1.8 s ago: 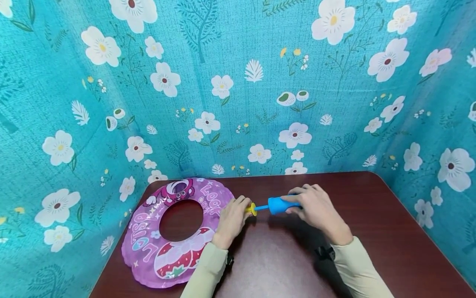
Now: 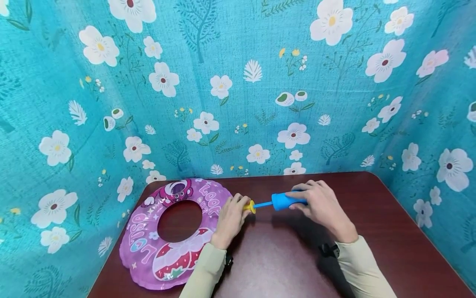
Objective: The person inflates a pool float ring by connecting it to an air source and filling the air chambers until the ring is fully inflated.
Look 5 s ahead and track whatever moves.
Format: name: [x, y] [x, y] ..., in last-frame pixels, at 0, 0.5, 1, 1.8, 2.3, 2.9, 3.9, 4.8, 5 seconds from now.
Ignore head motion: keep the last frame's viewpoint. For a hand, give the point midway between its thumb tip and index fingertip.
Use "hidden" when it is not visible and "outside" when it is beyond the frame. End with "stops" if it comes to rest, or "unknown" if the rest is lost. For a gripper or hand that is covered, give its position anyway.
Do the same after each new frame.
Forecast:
blue and yellow hand air pump: [279, 202] [264, 207] [277, 205] [276, 204] [265, 207] [268, 207] [264, 208] [263, 207] [273, 205]
right hand: [291, 203] [274, 207] [291, 204] [288, 203] [275, 207] [277, 206] [273, 207] [274, 207] [284, 204]

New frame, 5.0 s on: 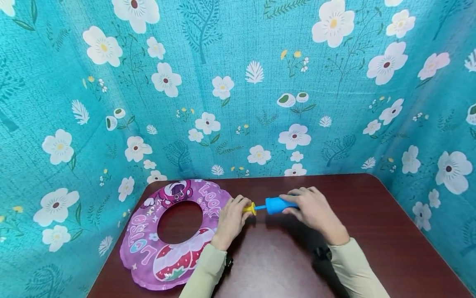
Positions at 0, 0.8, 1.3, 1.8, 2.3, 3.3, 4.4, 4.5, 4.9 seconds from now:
right hand: [285, 205] [279, 207] [285, 205] [285, 206] [280, 208] [277, 208] [293, 203] [292, 203] [275, 208]

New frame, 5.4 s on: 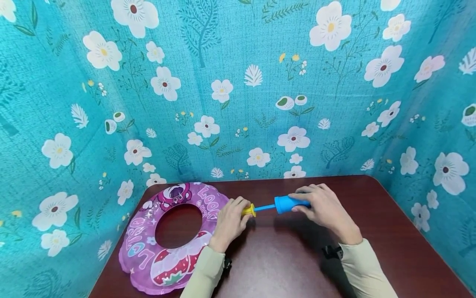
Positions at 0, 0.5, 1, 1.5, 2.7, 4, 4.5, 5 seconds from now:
blue and yellow hand air pump: [281, 204] [265, 211] [279, 206] [265, 210] [274, 206] [275, 204] [266, 208] [270, 205]
right hand: [294, 205] [274, 211] [293, 205] [275, 209] [286, 206] [288, 204] [276, 207] [280, 206]

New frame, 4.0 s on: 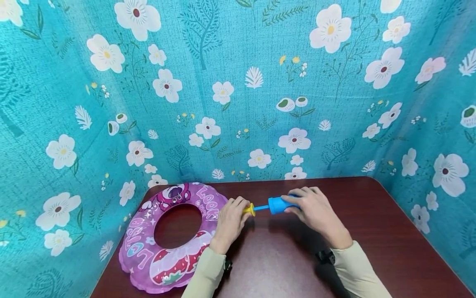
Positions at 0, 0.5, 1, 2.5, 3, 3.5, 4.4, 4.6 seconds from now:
blue and yellow hand air pump: [276, 205] [267, 209] [271, 206] [277, 206] [268, 209] [273, 207] [270, 208] [279, 204]
right hand: [288, 205] [276, 208] [280, 207] [289, 206] [276, 210] [286, 207] [281, 208] [294, 204]

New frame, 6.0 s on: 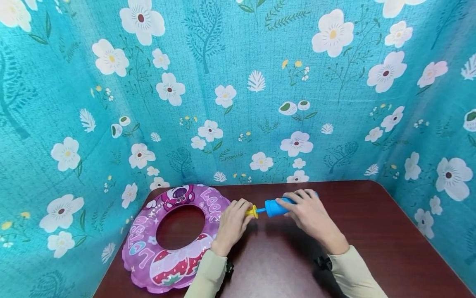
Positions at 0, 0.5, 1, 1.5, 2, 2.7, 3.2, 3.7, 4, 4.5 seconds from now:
blue and yellow hand air pump: [274, 208] [275, 207] [278, 207] [272, 208] [280, 205] [278, 205] [273, 207] [275, 206] [284, 203] [267, 209]
right hand: [285, 208] [288, 208] [291, 208] [282, 209] [295, 205] [292, 206] [285, 208] [288, 208] [300, 205] [277, 211]

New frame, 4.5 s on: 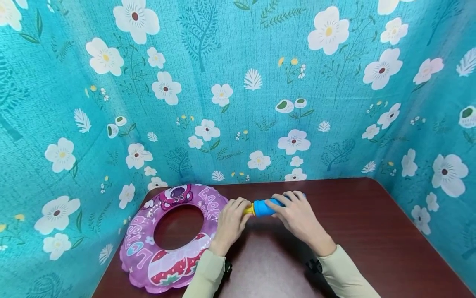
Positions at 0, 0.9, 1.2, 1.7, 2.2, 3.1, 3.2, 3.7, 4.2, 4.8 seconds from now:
blue and yellow hand air pump: [265, 208] [270, 206] [269, 207] [279, 203] [265, 208] [280, 207] [285, 205] [276, 206] [274, 207] [283, 205]
right hand: [274, 209] [280, 208] [278, 208] [295, 204] [274, 211] [295, 207] [303, 205] [289, 207] [287, 208] [300, 206]

